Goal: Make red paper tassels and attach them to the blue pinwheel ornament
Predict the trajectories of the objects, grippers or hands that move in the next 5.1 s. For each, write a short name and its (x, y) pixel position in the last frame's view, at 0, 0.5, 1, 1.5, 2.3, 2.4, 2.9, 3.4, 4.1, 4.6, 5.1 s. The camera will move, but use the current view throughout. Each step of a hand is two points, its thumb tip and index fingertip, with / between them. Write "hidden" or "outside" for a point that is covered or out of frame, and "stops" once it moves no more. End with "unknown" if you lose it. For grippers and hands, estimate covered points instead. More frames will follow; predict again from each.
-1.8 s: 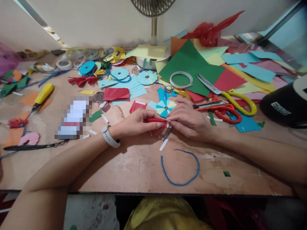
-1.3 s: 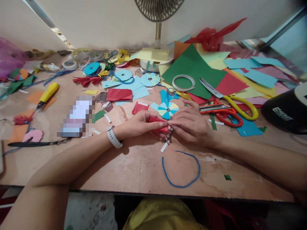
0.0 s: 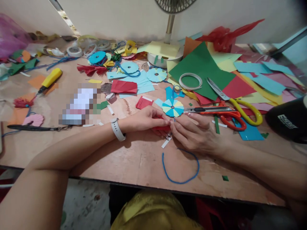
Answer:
left hand: (175, 124)/(170, 128) (172, 125)/(169, 128) (172, 125)/(171, 127) (172, 131)/(172, 131) (173, 131)/(168, 133) (172, 131)/(168, 133) (172, 130)/(171, 131) (172, 130)/(172, 130) (173, 130)/(171, 123) (169, 134)/(171, 127) (171, 119)/(169, 122)

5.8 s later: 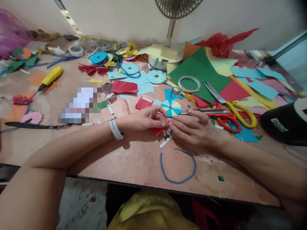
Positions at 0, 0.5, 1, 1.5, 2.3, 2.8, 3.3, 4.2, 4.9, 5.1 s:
red paper tassel: (159, 130) (162, 125) (164, 126) (164, 131) (165, 129) (162, 116) (160, 113) (157, 105) (161, 107) (160, 107)
small green tape strip: (162, 63) (162, 63) (162, 63) (162, 63) (162, 63) (162, 63) (160, 63) (176, 80) (183, 93) (179, 98)
left hand: (171, 125)/(167, 119) (172, 130)/(167, 122) (172, 129)/(172, 125) (173, 131)/(175, 128) (173, 130)/(173, 137) (175, 113)/(171, 120) (171, 107)/(170, 118) (167, 105)/(167, 111) (170, 108)/(164, 115) (169, 107)/(163, 114)
right hand: (175, 136)/(168, 130) (176, 123)/(171, 122) (173, 126)/(174, 132) (175, 129)/(175, 135) (175, 128)/(174, 133) (171, 78)/(173, 75) (162, 66)/(161, 65) (179, 75)/(178, 82) (186, 99)/(173, 104) (182, 102)/(173, 106)

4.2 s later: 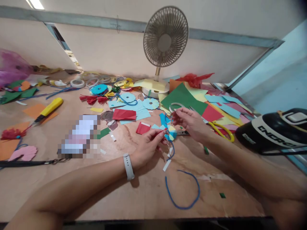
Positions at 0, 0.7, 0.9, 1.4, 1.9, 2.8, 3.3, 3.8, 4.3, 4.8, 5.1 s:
red paper tassel: (160, 133) (164, 134) (163, 134) (163, 134) (165, 135) stops
small green tape strip: (173, 112) (180, 123) (178, 126) (175, 132) (174, 136) stops
right hand: (175, 109)/(173, 113) (182, 127)/(172, 130) (180, 129)/(172, 132) (176, 135)/(173, 139) (175, 137)/(167, 136) (175, 139)/(166, 133) (174, 138)/(165, 132) (175, 138)/(165, 132) (176, 139)/(165, 133) (177, 140)/(167, 132) (178, 141)/(165, 132)

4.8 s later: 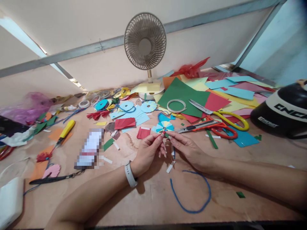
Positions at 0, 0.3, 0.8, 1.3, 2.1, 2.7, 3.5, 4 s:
red paper tassel: (160, 134) (159, 134) (161, 141) (162, 146) (160, 143) (161, 144) (164, 145) (165, 145)
small green tape strip: (166, 135) (167, 135) (170, 144) (171, 148) (170, 150) (169, 149) (170, 146) (170, 144)
left hand: (165, 136)/(165, 141) (165, 135)/(164, 140) (169, 144)/(169, 145) (170, 148)/(172, 150) (169, 150)/(169, 152) (166, 146)/(169, 148) (168, 148)/(172, 151) (166, 149)/(172, 150)
right hand: (170, 139)/(162, 132) (170, 140)/(160, 132) (174, 134)/(168, 135) (172, 151)/(167, 148) (174, 150)/(167, 148) (175, 150)/(169, 150) (173, 144)/(170, 145) (170, 142)/(172, 143)

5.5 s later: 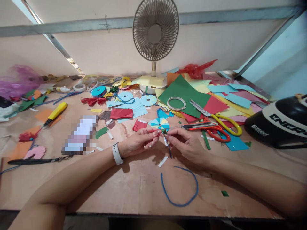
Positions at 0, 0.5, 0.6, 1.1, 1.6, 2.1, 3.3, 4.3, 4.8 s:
red paper tassel: (156, 134) (157, 132) (156, 132) (158, 133) (159, 135) (160, 137) hidden (133, 165) (133, 165)
small green tape strip: (164, 132) (164, 131) (164, 131) (163, 132) (165, 136) (167, 135) hidden (141, 157) (141, 157)
left hand: (162, 132)/(160, 138) (163, 132)/(161, 137) (164, 133)/(162, 137) (162, 133)/(162, 138) (158, 139)/(160, 141) (164, 138)/(164, 144) (168, 149)/(170, 148) (138, 123)/(135, 121) (137, 121)/(133, 120)
right hand: (167, 137)/(165, 137) (168, 138)/(167, 137) (168, 137)/(167, 137) (167, 136)/(167, 137) (165, 141)/(170, 142) (172, 137)/(170, 135) (170, 139)/(169, 145) (166, 139)/(160, 137) (166, 139)/(160, 136)

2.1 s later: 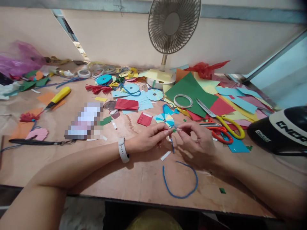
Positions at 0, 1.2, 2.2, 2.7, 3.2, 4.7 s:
red paper tassel: (166, 131) hidden (130, 132) stops
blue and yellow pinwheel ornament: (165, 120) (165, 120) (165, 120) (165, 120) (160, 120) (154, 107)
small green tape strip: (173, 130) hidden (138, 130) stops
red fringed paper with white tape: (145, 119) (145, 119) (145, 120) (143, 120) (136, 103) (162, 137)
left hand: (171, 132)/(169, 139) (173, 143)/(174, 143) (144, 116)/(140, 114) (142, 114)/(139, 113) (136, 96)/(131, 95) (157, 130)/(157, 128)
right hand: (179, 132)/(176, 131) (176, 134)/(174, 140) (171, 134)/(164, 132) (170, 134)/(165, 131) (158, 161)/(146, 140) (196, 139)/(188, 129)

